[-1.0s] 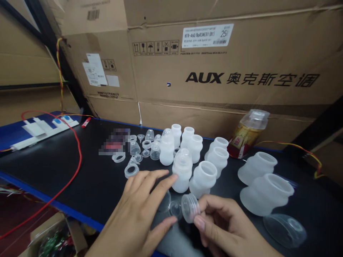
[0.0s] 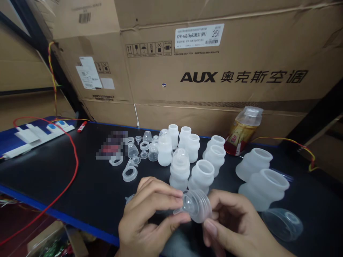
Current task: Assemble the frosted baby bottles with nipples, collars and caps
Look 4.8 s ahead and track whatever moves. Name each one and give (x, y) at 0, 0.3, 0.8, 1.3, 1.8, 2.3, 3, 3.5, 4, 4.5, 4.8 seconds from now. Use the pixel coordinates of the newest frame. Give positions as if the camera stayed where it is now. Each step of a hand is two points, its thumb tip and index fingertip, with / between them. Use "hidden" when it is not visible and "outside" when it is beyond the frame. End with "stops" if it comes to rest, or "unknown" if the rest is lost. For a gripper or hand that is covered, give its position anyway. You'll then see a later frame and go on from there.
clear screw collar: (200, 206) (201, 206) (201, 209) (203, 214) (201, 215) (200, 216) (198, 201) (198, 207) (203, 215) stops
clear silicone nipple: (186, 203) (186, 206) (190, 209) (191, 212) (190, 213) (189, 214) (190, 204) (189, 208) (192, 216) (199, 220) (203, 219)
clear silicone nipple: (129, 201) (123, 208) (116, 201) stops
left hand: (190, 218)/(182, 209) (191, 222)/(178, 214) (196, 222)/(183, 216) (201, 227)/(189, 213) (200, 229)/(192, 217) (196, 231)/(190, 217) (192, 222)/(192, 202) (190, 220)/(190, 205) (201, 233)/(196, 210) (202, 243)/(194, 211) (202, 239)/(198, 211)
right hand: (200, 226)/(204, 226) (202, 222)/(206, 226) (199, 234)/(209, 229) (201, 249)/(212, 234) (202, 233)/(205, 237) (202, 244)/(206, 239) (204, 204)/(199, 216) (203, 207)/(198, 221) (195, 215)/(175, 209) (209, 225)/(185, 219) (207, 222)/(185, 217)

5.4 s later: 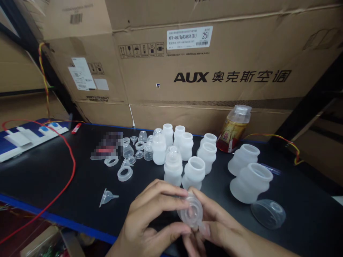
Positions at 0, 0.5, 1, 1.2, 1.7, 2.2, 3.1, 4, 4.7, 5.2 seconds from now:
clear screw collar: (190, 211) (191, 216) (193, 219) (192, 221) (192, 222) (185, 212) (183, 210) (183, 212) (182, 214) (183, 215)
clear silicone nipple: (193, 213) (195, 219) (198, 224) (200, 228) (204, 225) (195, 210) (192, 205) (192, 209) (192, 211) (191, 213)
left hand: (194, 237)/(188, 209) (198, 243)/(191, 213) (199, 251)/(191, 222) (198, 252)/(191, 225) outside/(195, 215) (195, 231)/(189, 205) (197, 236)/(187, 203) (196, 237)/(186, 203) (195, 236)/(185, 207) (193, 239)/(185, 209)
right hand: (195, 224)/(175, 218) (194, 235)/(173, 216) (192, 246)/(169, 214) outside/(164, 193) (199, 243)/(169, 193) (183, 221)/(188, 196) (186, 215)/(188, 203) (186, 219)/(191, 208) (183, 221)/(187, 207) (183, 227)/(187, 207)

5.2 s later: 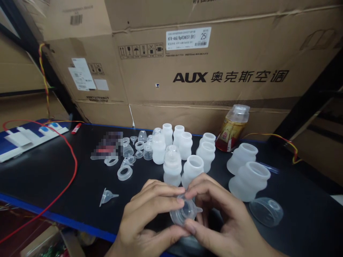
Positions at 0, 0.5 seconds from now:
clear silicone nipple: (190, 210) (179, 201)
left hand: (191, 235)/(184, 206) (188, 250)/(170, 201)

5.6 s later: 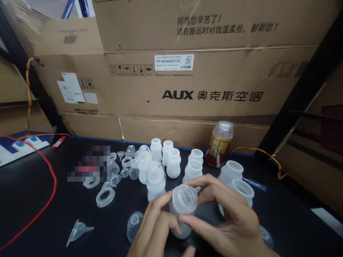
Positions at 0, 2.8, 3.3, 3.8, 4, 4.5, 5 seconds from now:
clear screw collar: (184, 201) (181, 221) (184, 220) (186, 225) stops
clear silicone nipple: (189, 195) (182, 216) (184, 215) (187, 219) (189, 219) (185, 215) (187, 215)
right hand: (182, 213)/(200, 212) (178, 231)/(188, 216) (178, 234)/(176, 190) (178, 231)/(188, 216) (176, 233)/(193, 222) (185, 231)/(183, 190) (182, 236)/(175, 198)

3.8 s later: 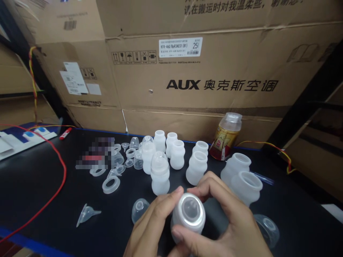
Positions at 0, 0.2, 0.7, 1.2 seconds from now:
left hand: (190, 204)/(192, 198) (184, 198)/(191, 198) (181, 183)/(195, 194) (183, 191)/(197, 191)
right hand: (182, 217)/(192, 204) (180, 219)/(197, 209) (190, 217)/(189, 178) (186, 222)/(180, 186)

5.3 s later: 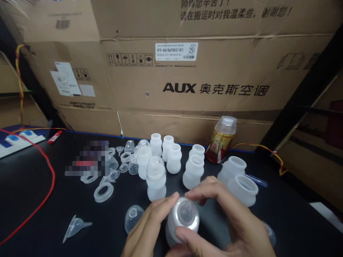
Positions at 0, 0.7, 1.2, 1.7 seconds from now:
right hand: (182, 221)/(189, 202) (182, 228)/(182, 199) (182, 233)/(184, 201) (182, 231)/(183, 206)

